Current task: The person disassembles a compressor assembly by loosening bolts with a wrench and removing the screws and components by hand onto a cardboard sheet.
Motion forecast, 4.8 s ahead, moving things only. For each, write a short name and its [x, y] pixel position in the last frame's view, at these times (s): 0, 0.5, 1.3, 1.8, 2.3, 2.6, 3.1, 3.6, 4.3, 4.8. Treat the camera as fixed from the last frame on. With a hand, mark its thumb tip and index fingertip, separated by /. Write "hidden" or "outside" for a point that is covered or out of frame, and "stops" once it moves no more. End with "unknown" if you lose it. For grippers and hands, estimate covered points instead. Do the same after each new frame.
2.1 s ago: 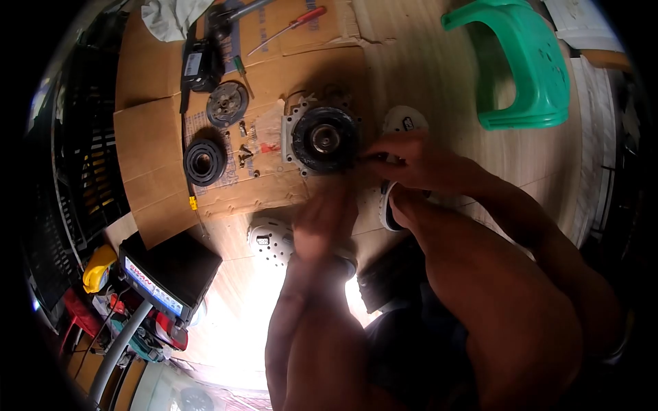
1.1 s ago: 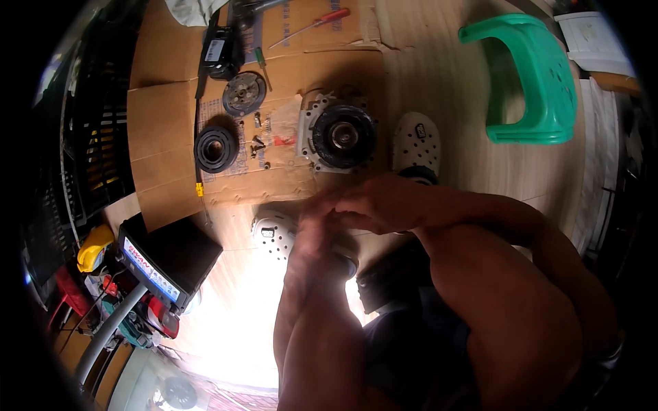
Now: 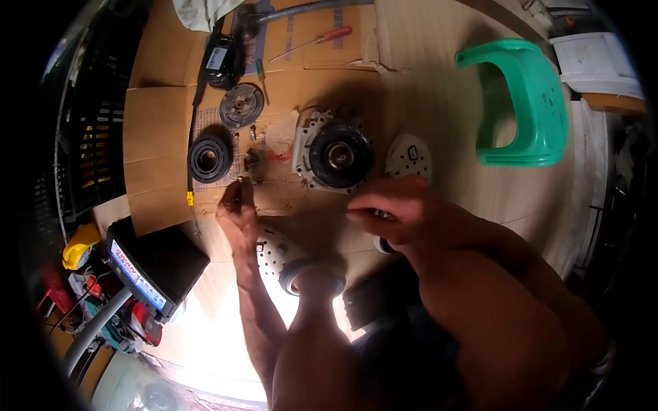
small metal bolt: hidden hidden hidden hidden [338, 235] [345, 236] [375, 193] [406, 145] [373, 138] [377, 141]
left hand: [247, 182]/[248, 184] [239, 181]/[233, 172] [240, 192]/[226, 181] [228, 197]/[225, 191] [327, 224]/[329, 216] [335, 228]/[337, 218] [333, 226]/[334, 209] [301, 225]/[298, 218] stops
right hand: [359, 220]/[357, 208] [390, 135]/[391, 128] [402, 143]/[401, 137] [397, 144]/[398, 139] [355, 240]/[350, 227] [349, 254]/[340, 239] [348, 240]/[347, 229] [407, 157]/[403, 146] [379, 148]/[374, 138] [384, 148]/[380, 137]

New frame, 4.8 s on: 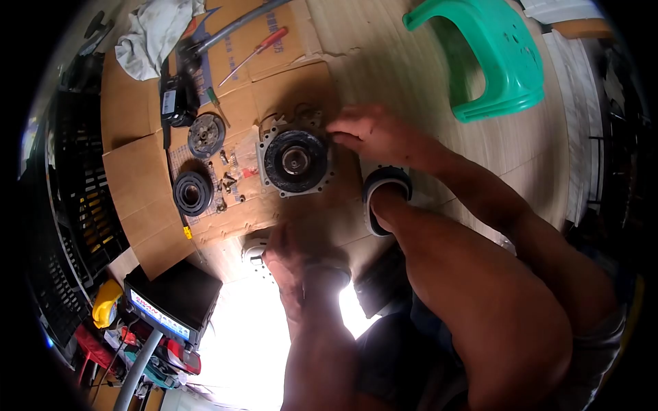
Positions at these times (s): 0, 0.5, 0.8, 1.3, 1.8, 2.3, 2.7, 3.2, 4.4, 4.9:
small metal bolt: [221, 207] [221, 207] [221, 207] [221, 207] [221, 207] [221, 207] [220, 209] hidden [280, 197] [283, 197]
left hand: [288, 228]/[285, 222] [287, 228]/[282, 222] [287, 229]/[283, 223] [286, 228]/[284, 222] [286, 231]/[283, 224] [250, 216]/[248, 210] [225, 208]/[217, 210] [221, 206]/[216, 205] [278, 205]/[267, 196] [285, 205]/[274, 195]

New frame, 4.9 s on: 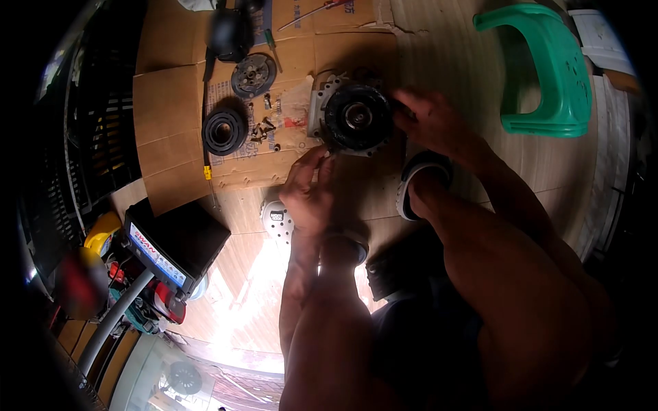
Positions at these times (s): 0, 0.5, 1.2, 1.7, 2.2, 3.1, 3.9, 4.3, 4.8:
left hand: [329, 161]/[322, 148] [331, 156]/[327, 146] [331, 154]/[327, 145] [334, 155]/[323, 139] [330, 157]/[327, 143] [332, 154]/[322, 142] [331, 155]/[327, 142] [259, 144]/[256, 132] [261, 148]/[256, 136]

